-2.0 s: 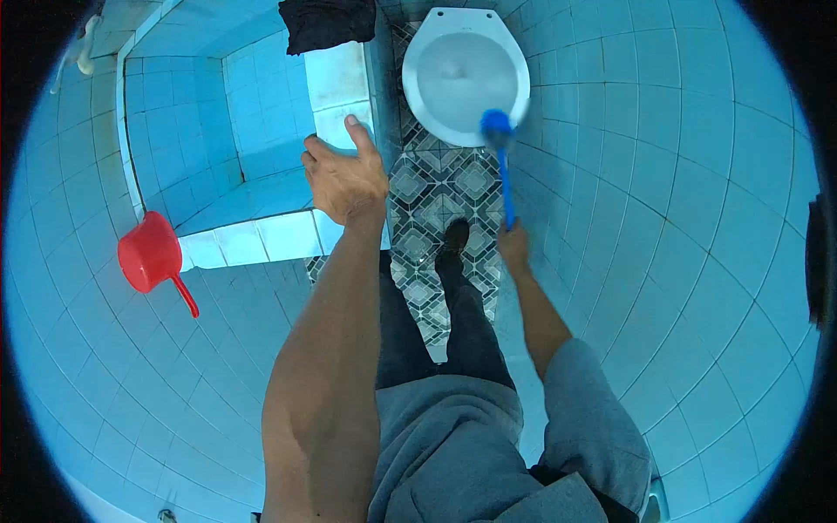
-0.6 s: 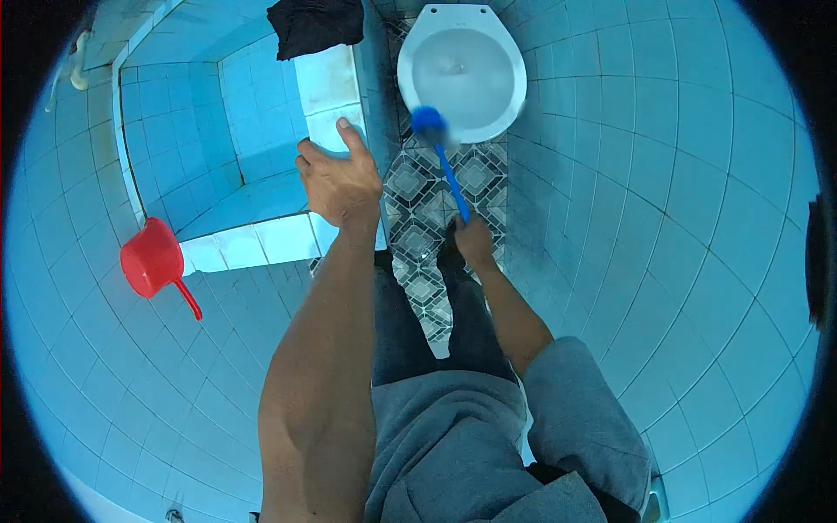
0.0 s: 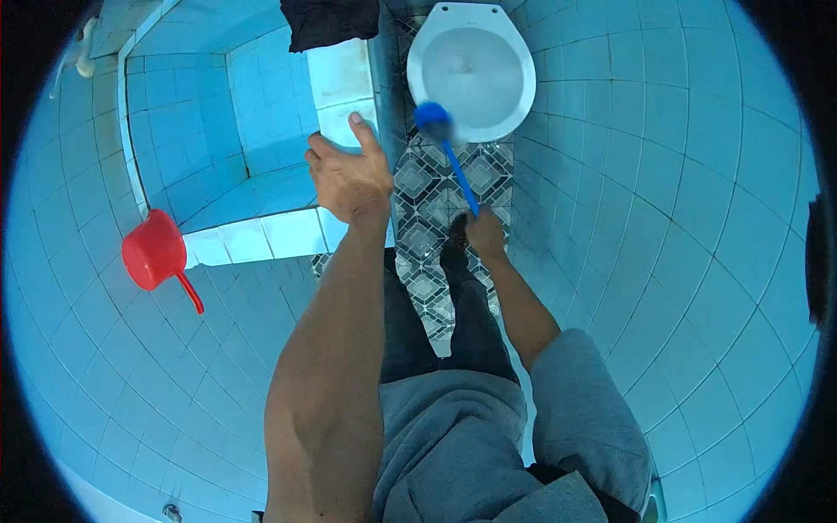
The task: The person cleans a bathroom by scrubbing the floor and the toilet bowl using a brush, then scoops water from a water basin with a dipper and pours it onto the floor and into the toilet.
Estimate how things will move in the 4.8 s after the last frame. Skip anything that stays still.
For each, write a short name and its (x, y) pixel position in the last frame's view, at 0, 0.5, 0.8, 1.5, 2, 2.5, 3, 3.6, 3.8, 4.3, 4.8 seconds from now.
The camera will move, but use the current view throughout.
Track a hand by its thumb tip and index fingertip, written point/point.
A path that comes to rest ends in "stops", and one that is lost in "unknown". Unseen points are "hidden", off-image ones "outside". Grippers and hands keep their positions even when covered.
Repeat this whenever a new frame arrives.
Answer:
blue toilet brush: (447, 148) (444, 145) (432, 119) (490, 159) (511, 156) (511, 159) (508, 165) (496, 172) (496, 170) (512, 164) (531, 64)
right hand: (468, 209)/(477, 207) (467, 206)/(477, 205) (455, 186)/(465, 184) (491, 220)/(497, 225) (501, 219)/(508, 224) (504, 224)/(510, 228) (496, 229)/(504, 232) (482, 228)/(485, 235) (482, 226)/(484, 233) (502, 219)/(505, 229) (520, 112)/(521, 123)

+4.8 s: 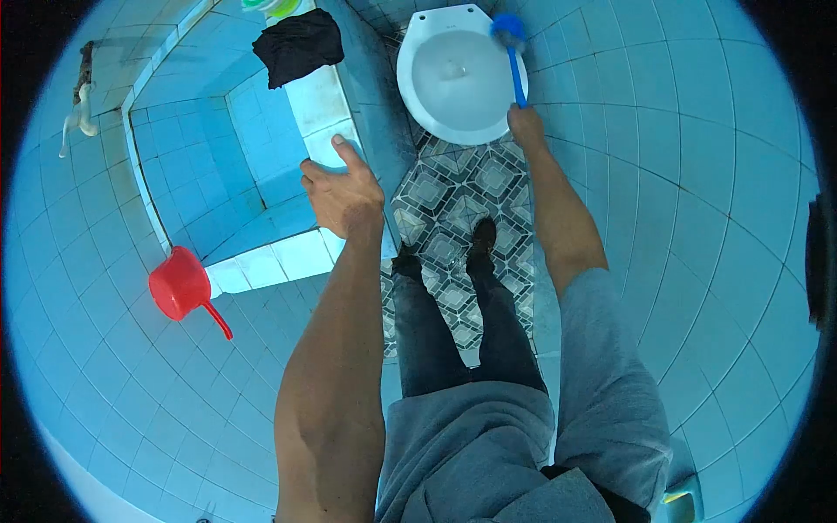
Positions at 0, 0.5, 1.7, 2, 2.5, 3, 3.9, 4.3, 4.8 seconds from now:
blue toilet brush: (513, 55) (420, 46) (452, 229) (399, 249) (329, 254) (293, 248) (253, 286) (225, 316) hidden
red plastic dipper: (180, 285) (180, 285) (180, 285) (180, 285) (180, 285) (180, 285) (182, 288) (163, 281) (230, 123)
left hand: (339, 139)/(310, 168) (339, 140)/(308, 167) (338, 147)/(315, 172) (330, 208)/(280, 204) (380, 386)/(373, 386) (434, 421)/(439, 418) (336, 370)/(338, 367) (246, 316)/(234, 313) (244, 240)/(240, 238)
right hand: (512, 106)/(517, 117) (441, 97)/(451, 99) (478, 284)/(481, 279) (430, 299)/(434, 289) (342, 273)/(343, 262) (288, 253)/(287, 243) (204, 310)/(207, 312) (192, 318)/(200, 315) (263, 150)/(269, 137)

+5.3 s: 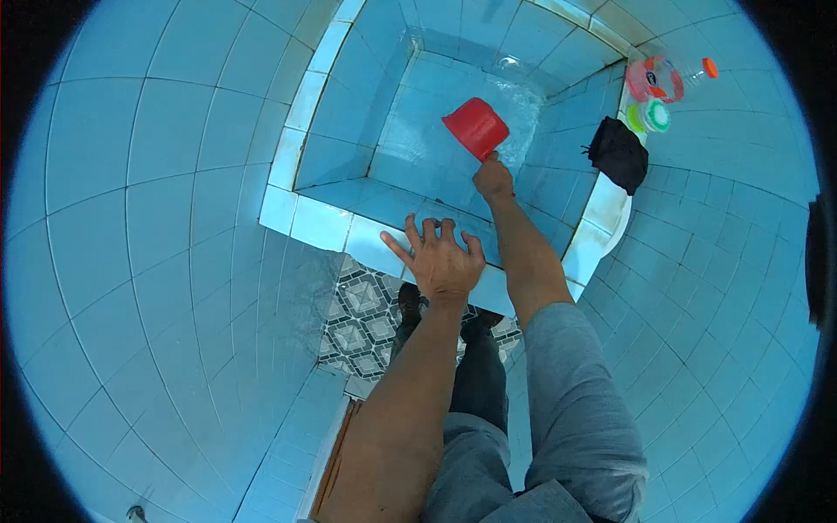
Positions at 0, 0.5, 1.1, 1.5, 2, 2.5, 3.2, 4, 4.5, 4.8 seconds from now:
red plastic dipper: (477, 129) (461, 125) (544, 171) (639, 314) (602, 304) (591, 293) (576, 288) (625, 209) (635, 252) (585, 315)
right hand: (486, 165)/(494, 159) (468, 157)/(472, 158) (535, 251)/(536, 242) (601, 366)/(609, 363) (577, 317)/(580, 319) (573, 301)/(572, 300) (565, 299)/(561, 303) (606, 210)/(602, 213) (622, 257)/(619, 260) (575, 318)/(573, 319)

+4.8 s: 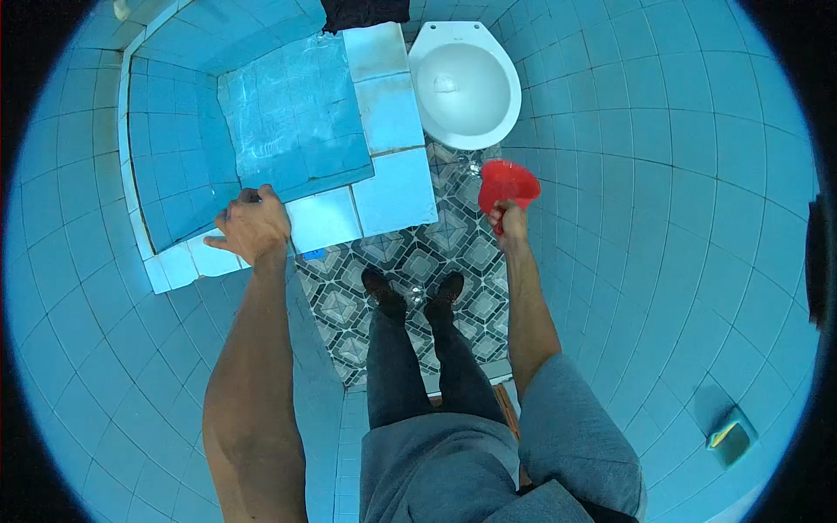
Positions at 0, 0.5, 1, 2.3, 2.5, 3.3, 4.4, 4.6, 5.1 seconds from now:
red plastic dipper: (507, 187) (535, 130) (529, 165) (204, 93) (230, 81) (260, 112) (396, 101) (511, 131) (520, 154)
right hand: (502, 198)/(500, 200) (518, 128)/(515, 126) (522, 176)/(520, 176) (258, 150)/(261, 130) (267, 110)/(268, 99) (277, 130)/(286, 125) (457, 233)/(453, 216) (527, 229)/(527, 217) (508, 187)/(510, 189)

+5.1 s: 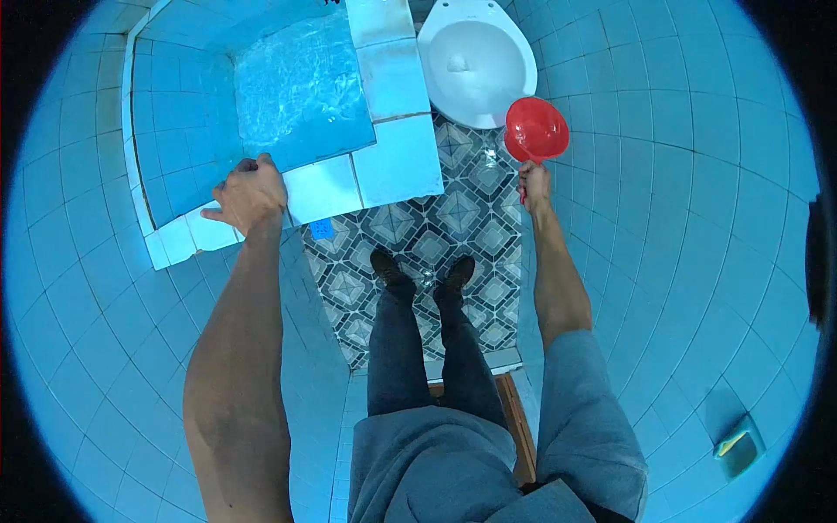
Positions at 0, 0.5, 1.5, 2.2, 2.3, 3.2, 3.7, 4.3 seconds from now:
red plastic dipper: (535, 132) (529, 139) (510, 58) (507, 151) (493, 171) (548, 101) (522, 119) (438, 29)
right hand: (523, 166)/(524, 168) (521, 160)/(515, 165) (491, 76)/(494, 91) (499, 176)/(490, 173) (489, 193)/(481, 190) (534, 118)/(528, 116) (485, 152)/(502, 146) (402, 144)/(419, 122)

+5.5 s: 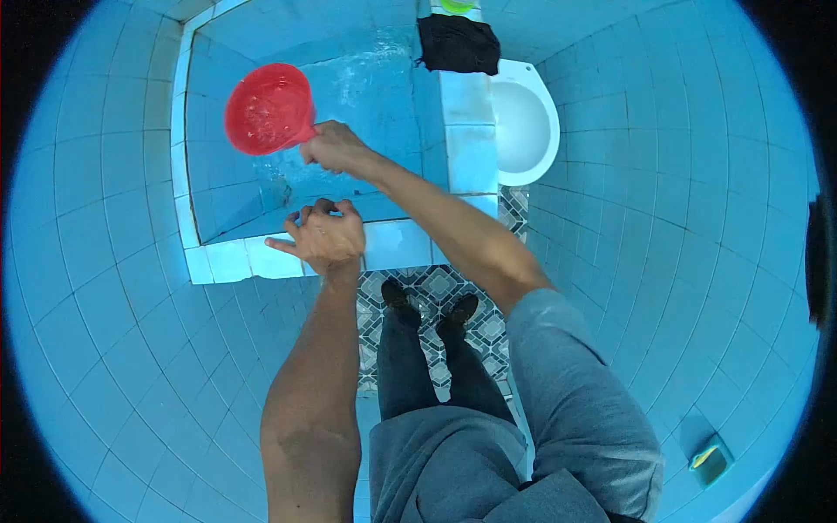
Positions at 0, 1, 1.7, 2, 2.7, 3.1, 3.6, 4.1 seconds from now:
red plastic dipper: (271, 110) (554, 228) (559, 208) (541, 202) (548, 210) (534, 159) (581, 161) (580, 187)
right hand: (306, 156)/(312, 159) (553, 240)/(548, 241) (549, 217)/(543, 220) (522, 218)/(525, 223) (536, 221)/(530, 227) (519, 171)/(517, 179) (561, 177)/(556, 182) (551, 207)/(557, 209)

